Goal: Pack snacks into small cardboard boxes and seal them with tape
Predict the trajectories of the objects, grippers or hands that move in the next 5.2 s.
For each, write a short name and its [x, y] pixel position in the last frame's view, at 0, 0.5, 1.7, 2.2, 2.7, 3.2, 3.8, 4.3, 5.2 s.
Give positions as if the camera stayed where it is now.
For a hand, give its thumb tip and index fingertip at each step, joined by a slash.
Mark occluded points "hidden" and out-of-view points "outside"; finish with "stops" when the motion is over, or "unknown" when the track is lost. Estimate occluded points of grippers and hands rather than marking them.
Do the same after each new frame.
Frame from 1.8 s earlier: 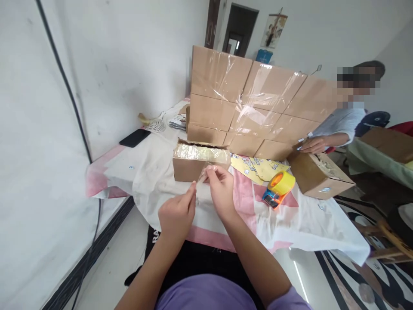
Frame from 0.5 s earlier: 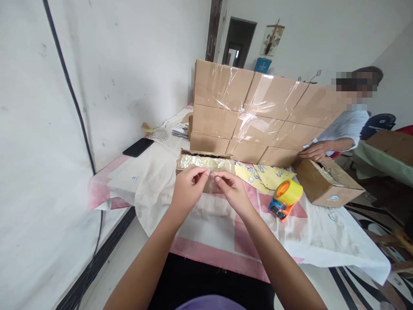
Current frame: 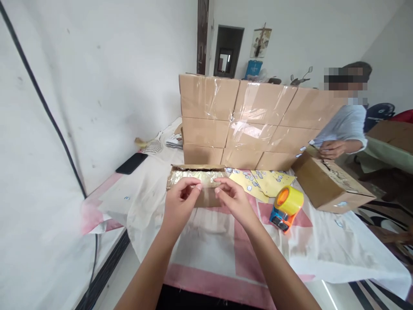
strip of clear tape: [208, 185] [201, 180] [199, 175] [199, 176] [200, 176] [200, 176] [197, 176] [195, 177] [197, 182]
left hand: [199, 184]/[199, 184] [197, 184]/[196, 179] [197, 189]/[204, 186] [201, 188]/[203, 189] [198, 189]/[203, 186] [198, 191]/[198, 184] [194, 183]/[196, 181] [190, 182]/[189, 185] [200, 194]/[202, 203]
right hand: [215, 188]/[213, 181] [204, 177]/[205, 182] [202, 170]/[205, 169] [204, 169]/[207, 167] [204, 169]/[206, 168] [203, 169]/[205, 168] stops

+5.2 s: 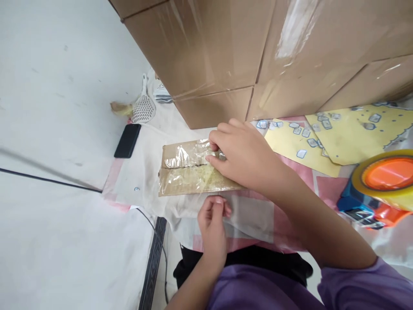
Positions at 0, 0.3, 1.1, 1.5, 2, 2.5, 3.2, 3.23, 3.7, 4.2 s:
strip of clear tape: [210, 177] [205, 177] [207, 181] [208, 179] [209, 173] [207, 168] [200, 173] [204, 173] [201, 182] [202, 175]
left hand: [218, 195]/[223, 205] [198, 191]/[183, 184] [204, 200]/[211, 212] [211, 195]/[216, 207] [210, 185]/[219, 207] [208, 181]/[218, 202] [185, 199]/[193, 204] [180, 200]/[187, 201] [194, 211]/[186, 207] [198, 190]/[196, 189]
right hand: [212, 152]/[215, 152] [211, 152]/[215, 152] [206, 158]/[215, 154] [207, 156]/[216, 154] [210, 151]/[213, 151] [217, 146]/[212, 148] [248, 130]/[247, 121] [251, 134]/[252, 122] [262, 165]/[257, 149] [260, 171]/[258, 165]

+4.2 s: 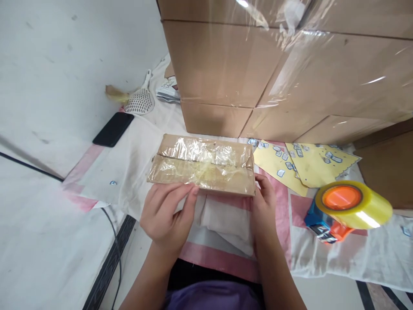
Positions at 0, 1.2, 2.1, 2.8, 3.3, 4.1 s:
strip of clear tape: [201, 175] [198, 178] [189, 181] [194, 176] [193, 176] hidden
left hand: [193, 189]/[194, 188] [191, 190]/[196, 202] [190, 184]/[196, 197] [194, 179]/[196, 196] [193, 179]/[191, 196] [191, 177]/[165, 164]
right hand: [250, 182]/[248, 177] [237, 192]/[236, 182] [195, 176]/[193, 181] [194, 173]/[200, 183] stops

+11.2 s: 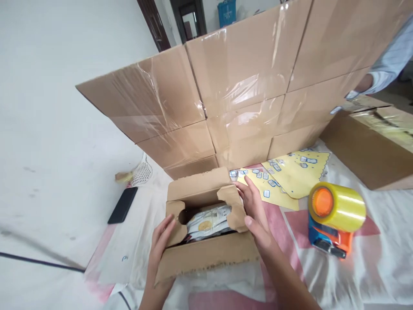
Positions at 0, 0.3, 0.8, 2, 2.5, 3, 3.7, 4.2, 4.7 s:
small cardboard box: [205, 226] [203, 212] [204, 215] [207, 229] [207, 234] [209, 241] [209, 267] stops
tape dispenser with yellow roll: [334, 217] [334, 217] [334, 217] [334, 217] [334, 217] [331, 228] [326, 247] [326, 247] [325, 251]
left hand: [176, 244]/[177, 223] [174, 233]/[163, 213] [177, 229]/[167, 212] [229, 242]/[214, 212] [233, 242]/[228, 226] [233, 237]/[228, 224] [340, 295]/[318, 272] unknown
right hand: [243, 216]/[244, 180] [237, 206]/[238, 176] [240, 210]/[245, 181] [299, 233]/[281, 215] [367, 235]/[370, 222] unknown

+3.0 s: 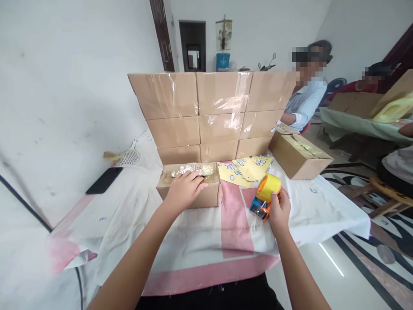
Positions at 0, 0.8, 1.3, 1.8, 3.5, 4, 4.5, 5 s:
tape dispenser with yellow roll: [265, 193] [260, 202] [260, 203] [259, 205] hidden [262, 210] [264, 211] [273, 255]
strip of clear tape: hidden hidden hidden hidden [253, 246] [264, 258] [258, 264] [202, 244]
left hand: [205, 183]/[203, 182] [257, 210]/[251, 208] unknown

